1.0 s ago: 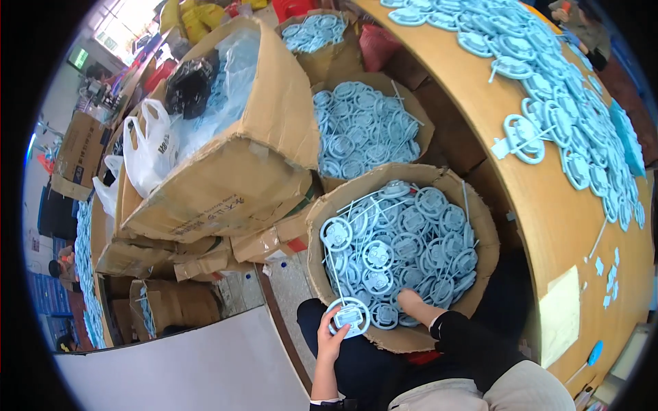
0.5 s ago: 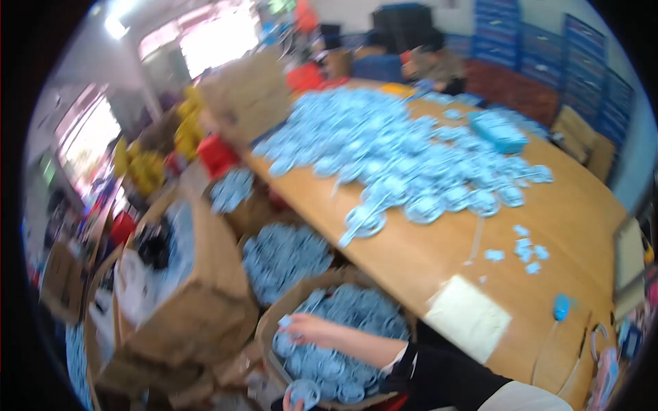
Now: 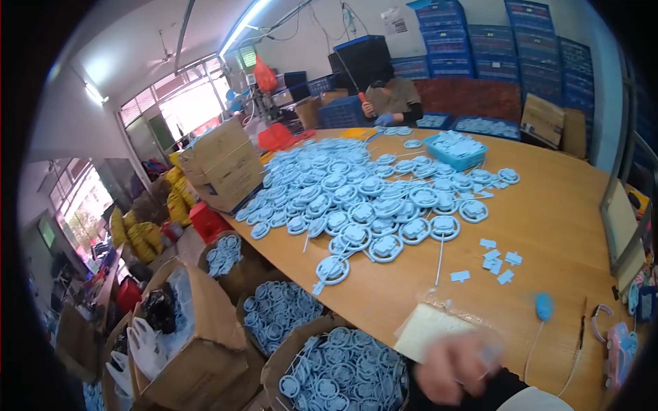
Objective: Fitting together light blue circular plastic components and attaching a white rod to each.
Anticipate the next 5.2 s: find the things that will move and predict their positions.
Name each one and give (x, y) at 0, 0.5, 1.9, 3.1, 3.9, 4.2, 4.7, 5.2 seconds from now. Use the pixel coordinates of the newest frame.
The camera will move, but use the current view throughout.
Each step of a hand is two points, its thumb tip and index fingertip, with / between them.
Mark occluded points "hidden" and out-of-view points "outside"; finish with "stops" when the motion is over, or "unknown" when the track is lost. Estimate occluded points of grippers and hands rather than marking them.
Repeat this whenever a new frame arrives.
light blue plastic wheel with rod: outside outside (302, 388) (309, 395) (338, 359) (379, 200) (388, 198) hidden
small light blue plastic cover: (489, 356) hidden (301, 391) (301, 400) (338, 360) (376, 199) hidden hidden
left hand: outside outside (329, 396)/(291, 400) outside/(288, 405) (321, 409)/(311, 399) outside (357, 405)/(353, 404) outside
right hand: (500, 370)/(467, 388) (563, 407)/outside (311, 387)/(306, 375) (309, 400)/(288, 377) (333, 353)/(334, 340) (392, 215)/(414, 212) (474, 265)/(480, 251) (492, 256)/(493, 244)

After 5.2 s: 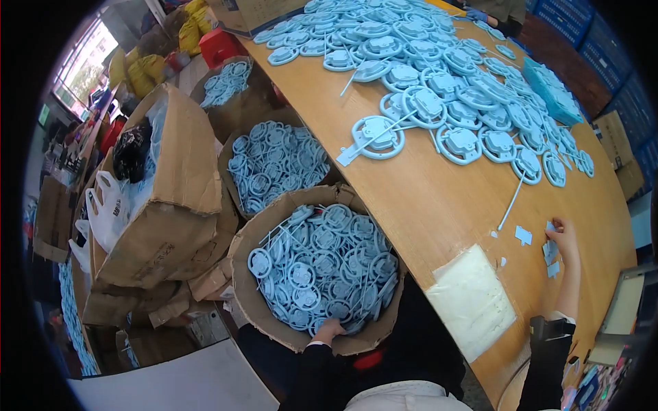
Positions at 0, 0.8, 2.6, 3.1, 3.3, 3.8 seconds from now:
light blue plastic wheel with rod: hidden (321, 325) (322, 310) (321, 313) stops
small light blue plastic cover: (551, 226) (566, 215) (321, 334) (319, 339) (318, 341) (312, 344)
left hand: (344, 334)/(339, 326) (326, 331)/(321, 313) (325, 319)/(312, 297) (333, 325)/(311, 299) (333, 325)/(310, 300) (328, 324)/(304, 302)
right hand: (547, 232)/(554, 220) (560, 213)/(562, 217) (328, 308)/(320, 304) (327, 311)/(321, 305) (326, 315)/(319, 309) (324, 313)/(314, 310)

